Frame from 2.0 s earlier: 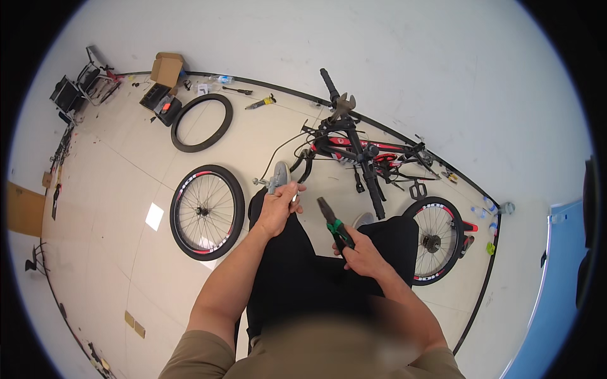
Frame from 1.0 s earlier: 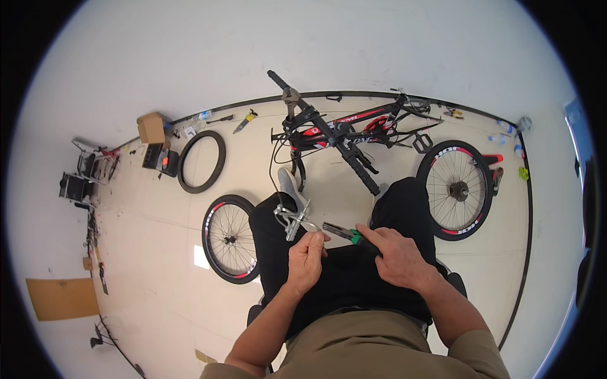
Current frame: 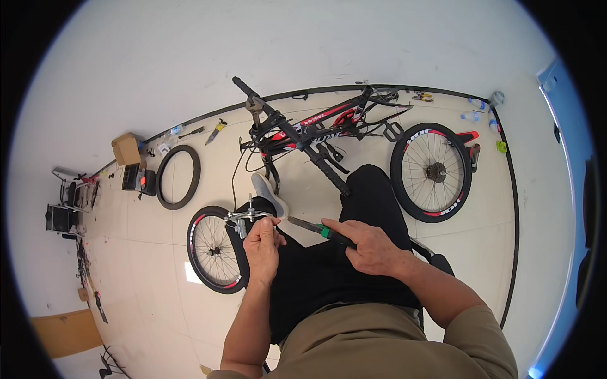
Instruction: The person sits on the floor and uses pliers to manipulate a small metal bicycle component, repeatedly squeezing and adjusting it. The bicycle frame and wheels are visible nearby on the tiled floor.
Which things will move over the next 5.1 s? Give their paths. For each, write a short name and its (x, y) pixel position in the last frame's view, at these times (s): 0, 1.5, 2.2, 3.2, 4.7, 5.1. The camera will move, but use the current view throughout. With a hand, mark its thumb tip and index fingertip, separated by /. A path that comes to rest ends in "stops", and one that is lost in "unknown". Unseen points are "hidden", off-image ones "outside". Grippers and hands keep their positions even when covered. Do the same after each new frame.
green-handled pliers: (323, 231) (360, 165) (353, 185) (335, 150) (309, 228) (310, 230)
left hand: (264, 218)/(279, 223) (260, 215)/(276, 217) (254, 216)/(267, 216) (255, 217)/(270, 217) (264, 218)/(279, 219) (267, 220)/(282, 220)
right hand: (351, 249)/(327, 220) (353, 164)/(351, 159) (352, 211)/(350, 206) (349, 176)/(352, 163) (343, 237)/(320, 216) (343, 237)/(319, 219)

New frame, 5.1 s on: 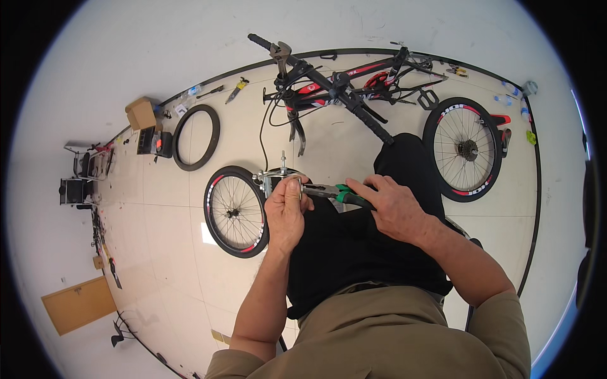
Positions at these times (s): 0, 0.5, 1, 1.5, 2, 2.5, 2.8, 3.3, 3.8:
green-handled pliers: (340, 193) (340, 195) (341, 187) (339, 185) (339, 185) (341, 187) (341, 186) (343, 188) (352, 177)
left hand: (292, 179)/(309, 180) (295, 179)/(309, 178) (289, 176)/(307, 178) (290, 176)/(307, 179) (289, 176)/(306, 179) (294, 177)/(309, 178) (295, 180)/(307, 175) (299, 178)/(310, 174) (290, 178)/(301, 168)
right hand: (376, 205)/(351, 182) (372, 209)/(350, 187) (378, 197)/(356, 171) (380, 192)/(353, 167) (379, 189)/(357, 163) (376, 194)/(360, 171) (376, 195)/(356, 173) (377, 200)/(356, 177) (378, 204)/(358, 191)

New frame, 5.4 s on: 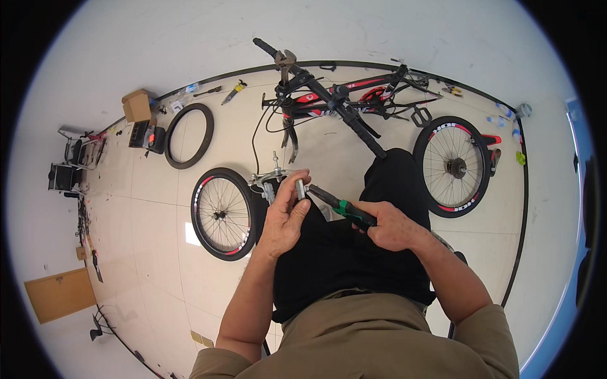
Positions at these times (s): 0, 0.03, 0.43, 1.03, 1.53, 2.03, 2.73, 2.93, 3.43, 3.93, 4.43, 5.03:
green-handled pliers: (342, 206) (343, 206) (341, 209) (341, 212) (340, 213) (337, 216) (333, 214) (334, 214) (329, 217) (329, 219) (334, 206) (333, 208)
left hand: (308, 200)/(306, 175) (308, 200)/(306, 175) (305, 204)/(304, 176) (304, 206)/(305, 180) (306, 209)/(308, 183) (301, 206)/(303, 182) (296, 201)/(297, 175) (297, 201)/(298, 174) (287, 188)/(305, 189) (289, 184)/(310, 182) (291, 183)/(309, 183) (289, 192)/(307, 180)
right hand: (371, 227)/(343, 208) (371, 227)/(343, 207) (377, 231)/(344, 205) (379, 233)/(342, 208) (377, 232)/(342, 210) (368, 239)/(341, 222) (365, 239)/(337, 223) (364, 239)/(336, 221) (360, 247)/(333, 234) (357, 247)/(345, 241) (365, 226)/(348, 195) (361, 232)/(345, 198)

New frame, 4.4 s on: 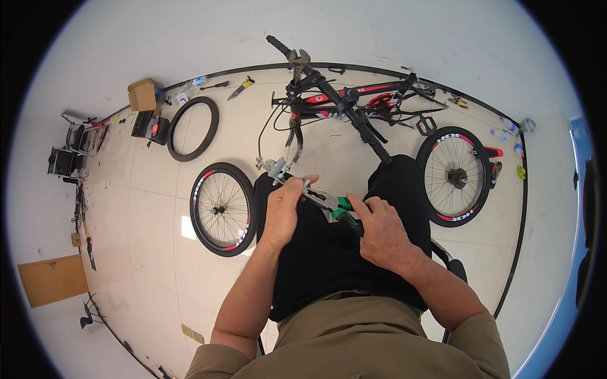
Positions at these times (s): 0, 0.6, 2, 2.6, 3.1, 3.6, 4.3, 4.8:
left hand: (297, 181)/(314, 183) (295, 191)/(314, 180) (302, 197)/(312, 177) (303, 197)/(309, 182) (303, 198)/(308, 183) (303, 199)/(307, 183) (297, 198)/(303, 184) (297, 198)/(303, 184)

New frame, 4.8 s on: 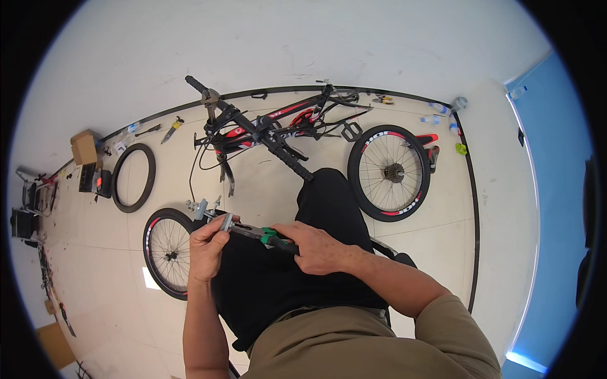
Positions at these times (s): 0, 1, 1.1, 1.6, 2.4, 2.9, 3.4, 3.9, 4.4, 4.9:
green-handled pliers: (267, 237) (263, 242) (264, 243) (263, 245) (266, 236) (269, 234) (275, 229) (275, 232) (280, 219) (280, 219)
left hand: (228, 234)/(232, 219) (220, 222)/(238, 227) (220, 222)/(238, 227) (218, 223)/(237, 228) (222, 220)/(238, 227) (228, 231)/(242, 214) (231, 230)/(240, 213) (234, 226)/(241, 213) (227, 221)/(236, 212) (236, 225)/(245, 213)
right hand: (298, 252)/(274, 229) (297, 258)/(271, 238) (297, 260)/(271, 240) (297, 262)/(270, 242) (300, 246)/(276, 220) (302, 248)/(278, 220) (302, 250)/(280, 220) (304, 251)/(280, 223) (302, 242)/(283, 217) (260, 228)/(258, 229)

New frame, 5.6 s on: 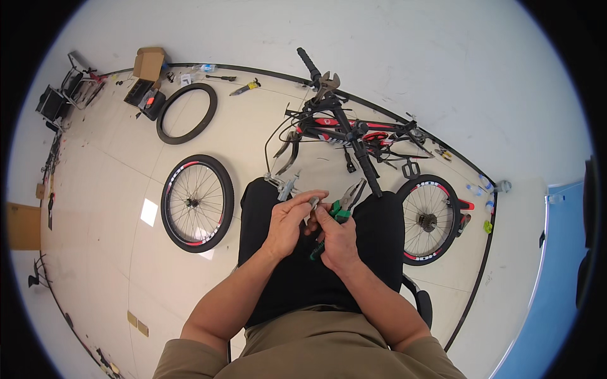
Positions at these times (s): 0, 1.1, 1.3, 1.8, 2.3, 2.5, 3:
green-handled pliers: (340, 211) (342, 210) (340, 210) (332, 207) stops
left hand: (310, 206)/(324, 195) (315, 213)/(320, 200) (315, 215)/(319, 203) (303, 210)/(309, 198) stops

